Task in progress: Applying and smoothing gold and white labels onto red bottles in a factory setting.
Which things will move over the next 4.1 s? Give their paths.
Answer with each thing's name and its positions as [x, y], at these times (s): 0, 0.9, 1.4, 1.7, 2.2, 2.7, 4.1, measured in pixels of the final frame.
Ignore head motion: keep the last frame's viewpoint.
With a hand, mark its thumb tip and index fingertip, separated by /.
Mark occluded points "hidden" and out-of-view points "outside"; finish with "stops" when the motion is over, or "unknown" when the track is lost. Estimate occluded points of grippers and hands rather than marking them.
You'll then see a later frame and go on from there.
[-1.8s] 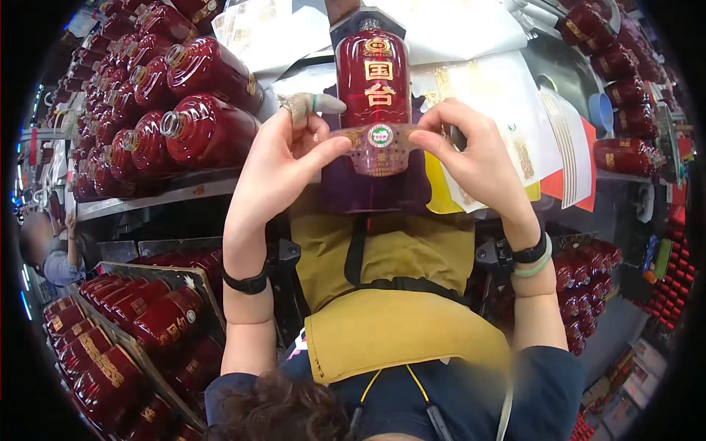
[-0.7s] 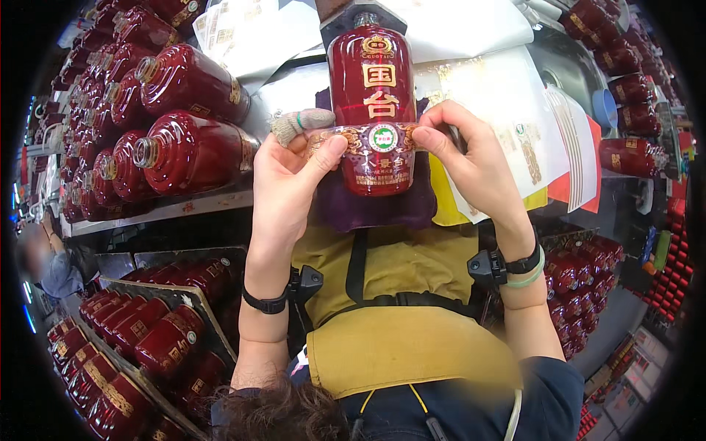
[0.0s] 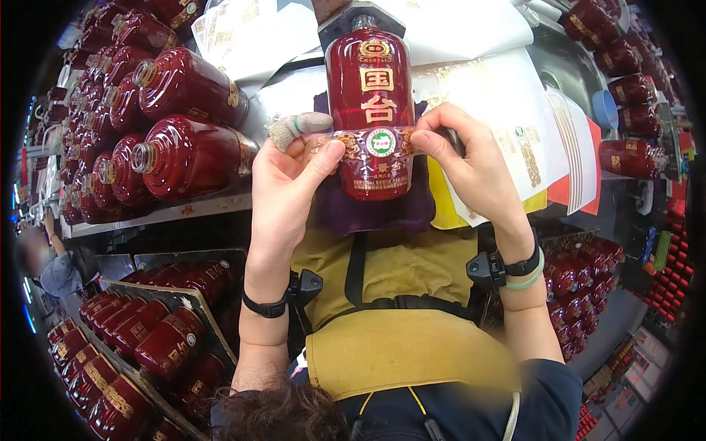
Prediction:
dark green scraper card: [450, 140] [449, 140] [457, 131] [433, 102] [461, 125] [442, 140] [420, 138]
left hand: [337, 147]/[325, 120] [336, 144]/[326, 117] [344, 142]/[321, 104] [373, 148]/[326, 95] [362, 158]/[327, 96] [358, 166]/[324, 98] [358, 157]/[328, 98]
right hand: [413, 137]/[419, 134] [412, 139]/[420, 137] [413, 136]/[424, 123] [440, 103]/[430, 80] [409, 140]/[424, 94] [405, 159]/[415, 105] [442, 144]/[434, 129]

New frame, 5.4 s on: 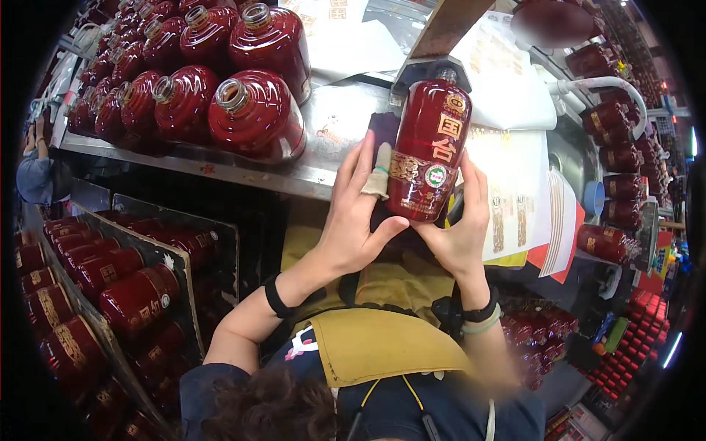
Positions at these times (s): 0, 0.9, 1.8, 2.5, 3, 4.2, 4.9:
gold band label with round green-white emblem: [428, 174] [415, 171] [412, 173] [412, 173] [410, 172] [413, 165] [425, 170]
dark green scraper card: [455, 206] [464, 186] [461, 185] [460, 186] [448, 188] [448, 184] [393, 244]
left hand: [411, 220]/[396, 164] [398, 210]/[397, 149] [407, 164]/[394, 118] [402, 162]/[394, 120] [402, 162]/[390, 115] [401, 207]/[390, 132] [407, 201]/[393, 124]
right hand: [405, 212]/[465, 149] [431, 177]/[453, 142] [430, 172]/[450, 144] [430, 173]/[450, 141] [456, 182]/[462, 168] [464, 197]/[467, 183] [423, 253]/[414, 245]

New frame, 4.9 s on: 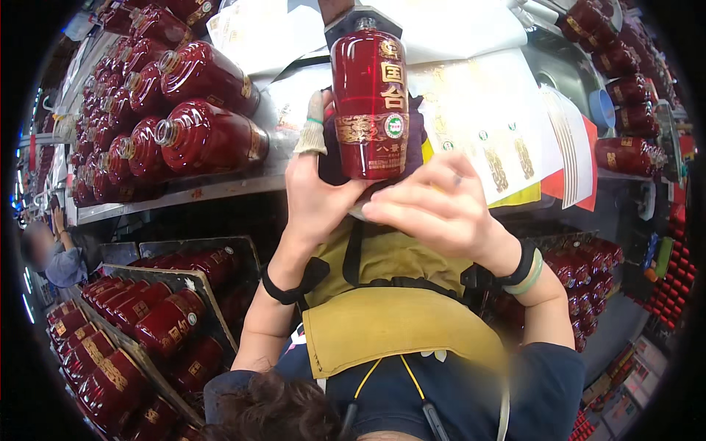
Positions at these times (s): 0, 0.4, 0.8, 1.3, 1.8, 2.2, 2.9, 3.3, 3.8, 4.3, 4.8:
dark green scraper card: [362, 213] [440, 144] [424, 142] [458, 93] [339, 179] [451, 48] [351, 176] [365, 217] [371, 187] [451, 46] [402, 84]
left hand: [376, 165]/[328, 95] [373, 166]/[329, 100] [377, 166]/[359, 131] [381, 176]/[373, 121] [384, 173]/[340, 113] [373, 174]/[365, 114] [372, 169]/[332, 107] [363, 173]/[340, 112] [327, 149]/[342, 110] [402, 186]/[369, 116] [394, 172]/[373, 117]
right hand: [401, 214]/[382, 209] [442, 134]/[453, 111] [424, 127]/[430, 111] [460, 90]/[462, 63] [368, 160]/[354, 154] [440, 50]/[447, 31] [390, 156]/[374, 154] [398, 212]/[380, 214] [405, 198]/[387, 187] [447, 46]/[458, 19] [415, 94]/[410, 82]

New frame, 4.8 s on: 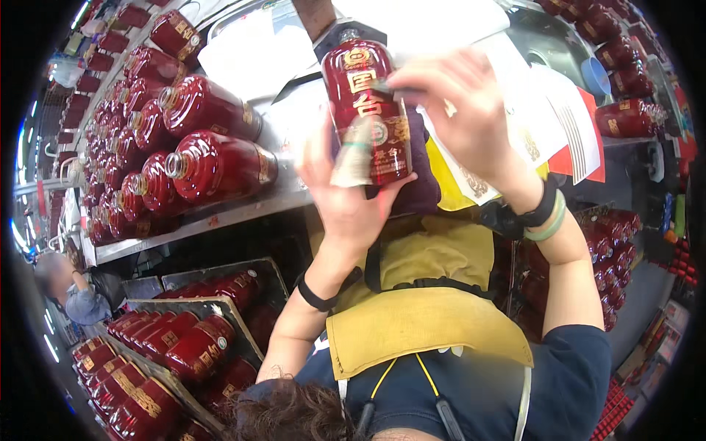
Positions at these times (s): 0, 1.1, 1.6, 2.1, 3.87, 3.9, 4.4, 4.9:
gold band label with round green-white emblem: [382, 132] [375, 136] [369, 138] [367, 139] [378, 135] [379, 135] [371, 136] [381, 134]
dark green scraper card: [395, 87] [360, 188] [369, 205] [393, 78] [365, 179] [366, 181] [384, 205] [414, 94]
left hand: [403, 175]/[374, 123] [383, 179]/[345, 121] [368, 174]/[337, 119] [376, 168]/[329, 114] [384, 171]/[328, 111] [383, 168]/[330, 109] [375, 171]/[333, 116] [381, 174]/[340, 118]
right hand: [409, 95]/[402, 85] [398, 181]/[384, 175] [399, 179]/[383, 181] [413, 81]/[402, 73] [398, 163]/[390, 158] [395, 198]/[387, 195] [411, 208]/[392, 210] [426, 102]/[426, 88]

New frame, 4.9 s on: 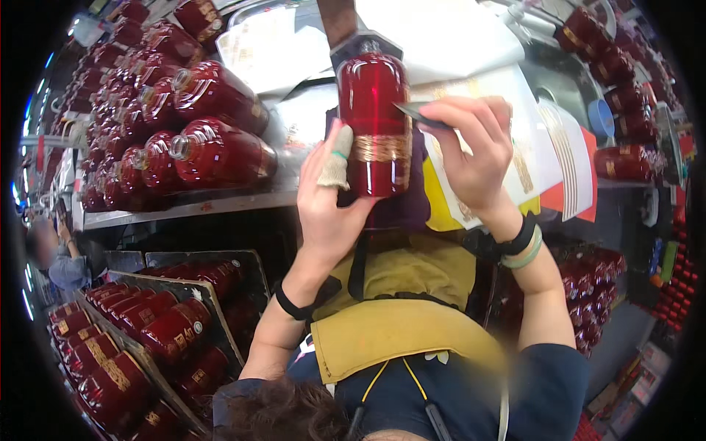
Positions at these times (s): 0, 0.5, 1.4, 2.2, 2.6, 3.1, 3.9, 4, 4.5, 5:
red glass bottle: [375, 121] [375, 120] [391, 125] [389, 126] [387, 127] [382, 127] [373, 125] stops
gold band label with round green-white emblem: [381, 148] [395, 148] [405, 164] [405, 166] [402, 165] [401, 158] hidden hidden hidden hidden
dark green scraper card: [419, 114] [468, 81] hidden hidden hidden hidden [423, 117] [426, 119] [430, 111] [431, 110]
small square gold label: hidden hidden [288, 37] [307, 33] [301, 32] [319, 48] [373, 109] stops
left hand: [375, 186]/[344, 127] [328, 133]/[306, 100] [422, 193]/[354, 105] [420, 192]/[363, 108] [420, 190]/[369, 109] [403, 206]/[333, 111] [353, 116]/[323, 80] [360, 106]/[332, 77] [371, 103]/[343, 74] [364, 99]/[341, 74]
right hand: [430, 123]/[431, 110] [472, 76]/[477, 64] [308, 19]/[282, 24] [318, 18]/[321, 13] [319, 16]/[309, 25] outside [385, 119]/[396, 73] [389, 120]/[403, 79] [380, 105]/[400, 74] [381, 107]/[400, 71]

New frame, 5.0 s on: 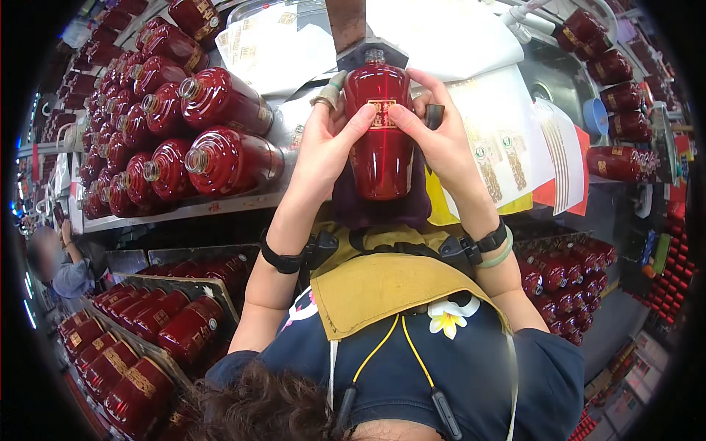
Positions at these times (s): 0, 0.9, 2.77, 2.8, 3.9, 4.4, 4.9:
dark green scraper card: [434, 116] [424, 136] [428, 119] [429, 119] hidden [382, 61] [359, 148]
left hand: [372, 108]/[346, 77] [375, 113]/[348, 80] [371, 104]/[346, 74] [372, 104]/[346, 73] [308, 91]/[353, 81] [277, 104]/[336, 84] [273, 113]/[334, 90]
right hand: [387, 113]/[405, 76] [424, 124]/[426, 99] [390, 119]/[404, 116] [390, 119]/[404, 117] [386, 147]/[362, 132] [410, 67]/[397, 57] [394, 156]/[367, 164]

